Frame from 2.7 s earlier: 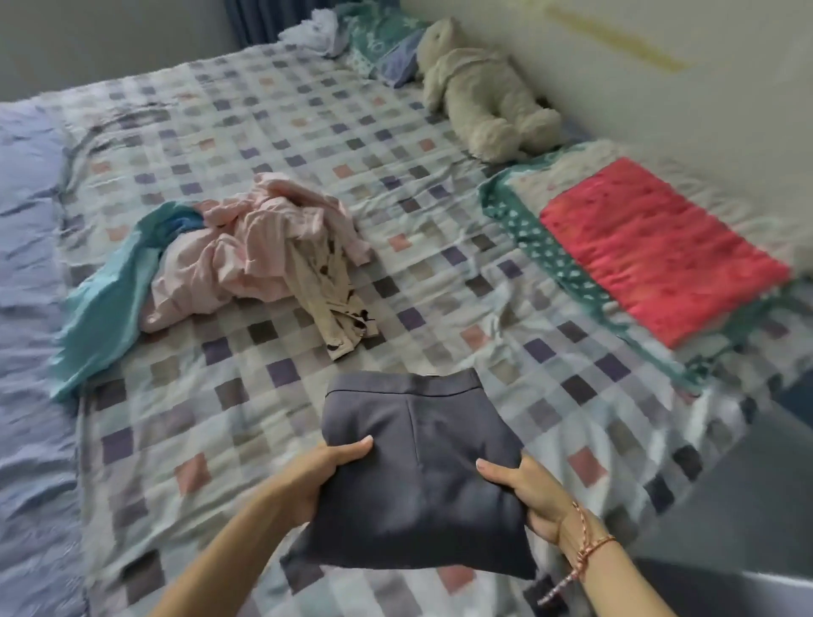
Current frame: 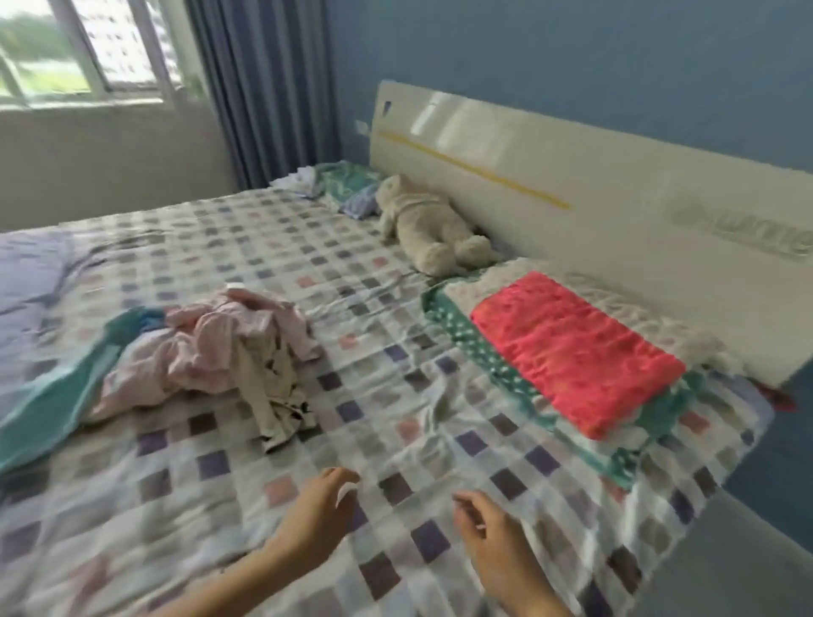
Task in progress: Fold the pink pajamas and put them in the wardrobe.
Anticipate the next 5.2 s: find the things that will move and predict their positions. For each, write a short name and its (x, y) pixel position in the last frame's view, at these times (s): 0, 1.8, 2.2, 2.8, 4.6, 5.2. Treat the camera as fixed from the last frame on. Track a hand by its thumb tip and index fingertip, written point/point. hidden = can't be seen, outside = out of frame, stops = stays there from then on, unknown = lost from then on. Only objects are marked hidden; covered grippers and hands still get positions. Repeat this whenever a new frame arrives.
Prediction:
pink pajama shirt: (241, 324) (183, 328) (157, 360) outside outside outside
cream cartoon-print pajama shirt: (273, 388) (273, 388) (273, 388) (266, 419) (15, 468) (15, 468)
left hand: (349, 482)/(359, 474) (199, 529)/(211, 551) (202, 467)/(210, 477) outside outside outside
right hand: (441, 505)/(431, 496) (244, 452)/(242, 453) (227, 479)/(212, 474) (301, 329)/(287, 326) outside outside

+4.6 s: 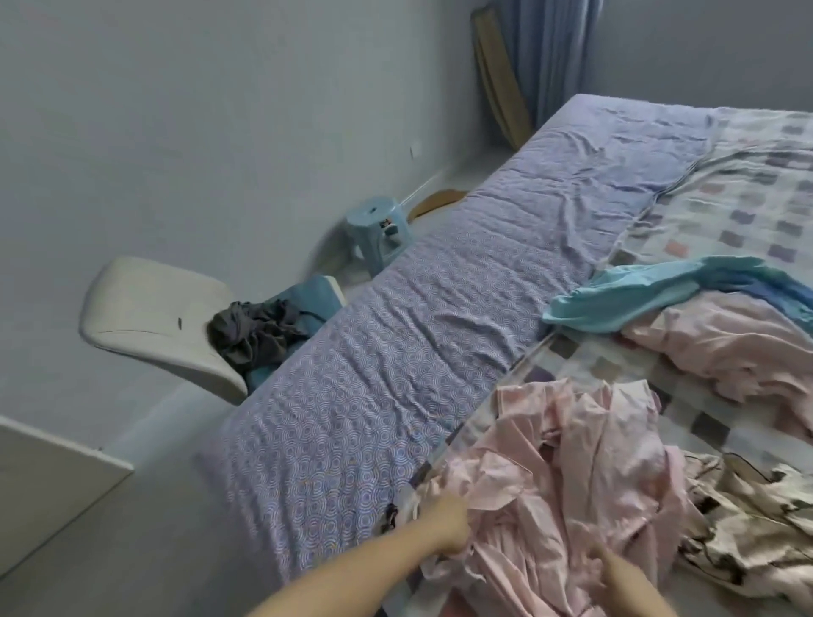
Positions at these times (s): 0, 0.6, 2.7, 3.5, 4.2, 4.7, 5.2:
pink pajama shirt: (559, 490) (552, 499) outside outside (527, 416) (512, 416) (498, 461)
left hand: (473, 518)/(463, 502) (484, 508)/(473, 463) outside outside outside/(121, 15) (473, 336)/(479, 297) (454, 584)/(445, 552)
right hand: (588, 581)/(556, 566) (590, 573)/(596, 573) unknown

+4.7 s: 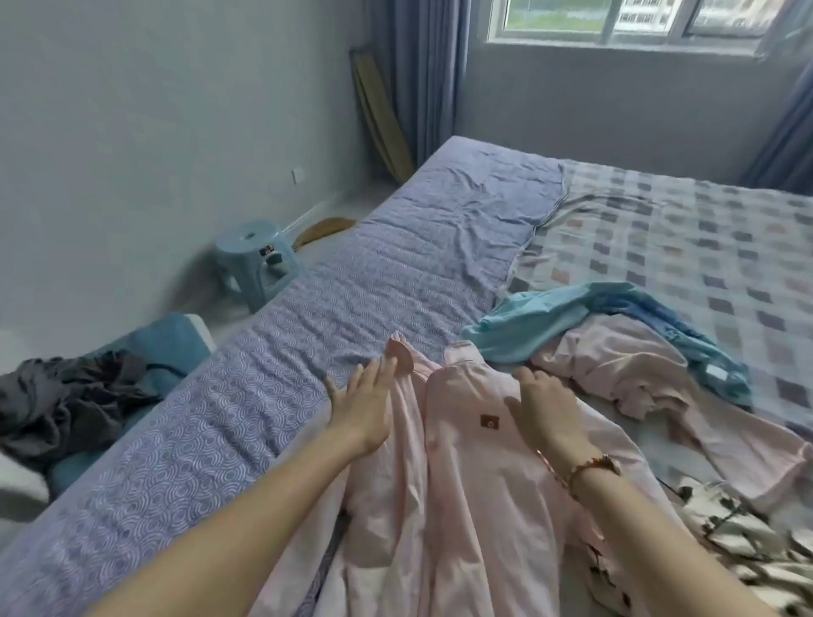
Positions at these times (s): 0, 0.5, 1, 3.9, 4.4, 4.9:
pink pajama shirt: (445, 496) (424, 546) (424, 565) (417, 561) (431, 556) (459, 518)
left hand: (389, 397)/(391, 348) outside outside unknown
right hand: (513, 385)/(521, 365) outside outside (434, 528)/(432, 524) unknown

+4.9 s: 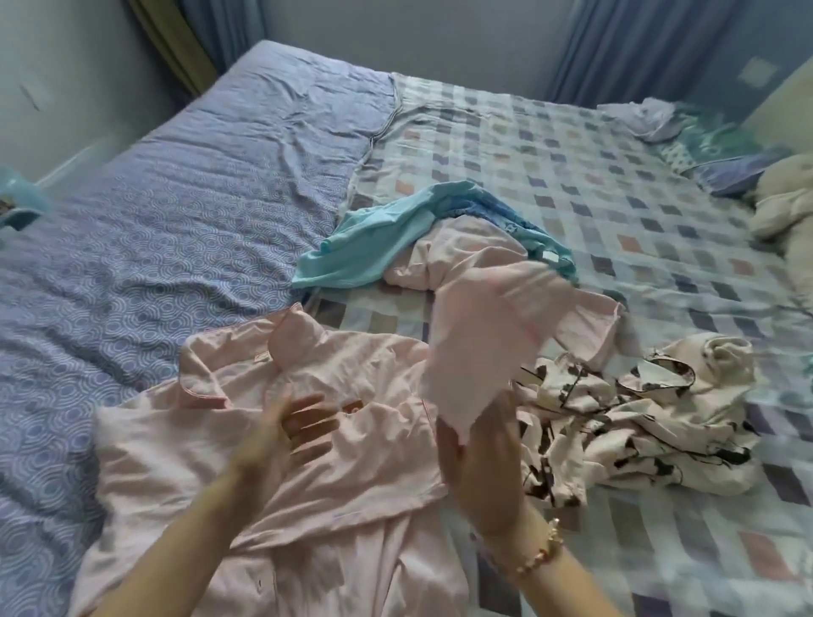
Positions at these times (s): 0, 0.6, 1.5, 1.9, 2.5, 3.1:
pink pajama shirt: (292, 471) (280, 488) (287, 424) (281, 426) outside outside
left hand: (295, 387)/(327, 400) (186, 502)/(190, 502) (205, 397)/(167, 365) (158, 419)/(159, 395) outside (53, 504)/(42, 502)
right hand: (445, 392)/(455, 364) (401, 471)/(394, 431) (364, 370)/(370, 334) (372, 359)/(366, 358) (441, 586)/(454, 550) (403, 468)/(415, 470)

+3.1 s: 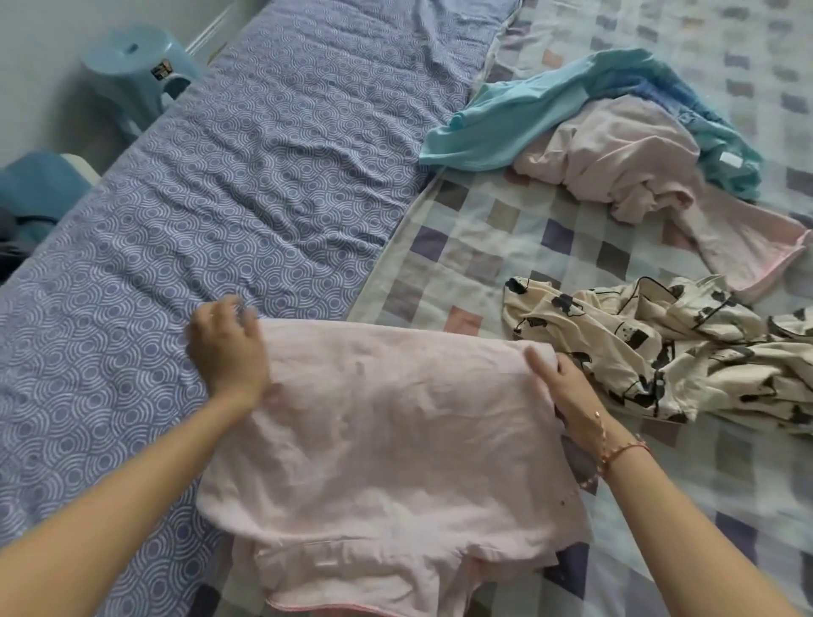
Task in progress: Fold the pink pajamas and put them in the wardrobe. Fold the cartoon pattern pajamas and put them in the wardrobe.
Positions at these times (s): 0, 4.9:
left hand: (245, 305)/(236, 305) outside

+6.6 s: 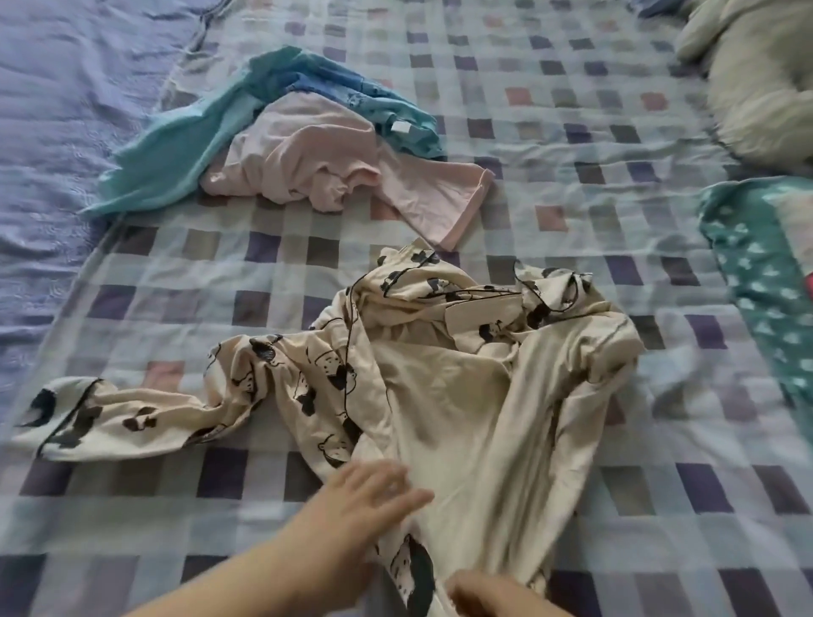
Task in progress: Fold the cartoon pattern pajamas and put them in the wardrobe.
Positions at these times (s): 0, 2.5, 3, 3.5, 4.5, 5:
cream cartoon-print pajama shirt: (438, 407) hidden hidden (368, 361) (349, 383) (334, 406)

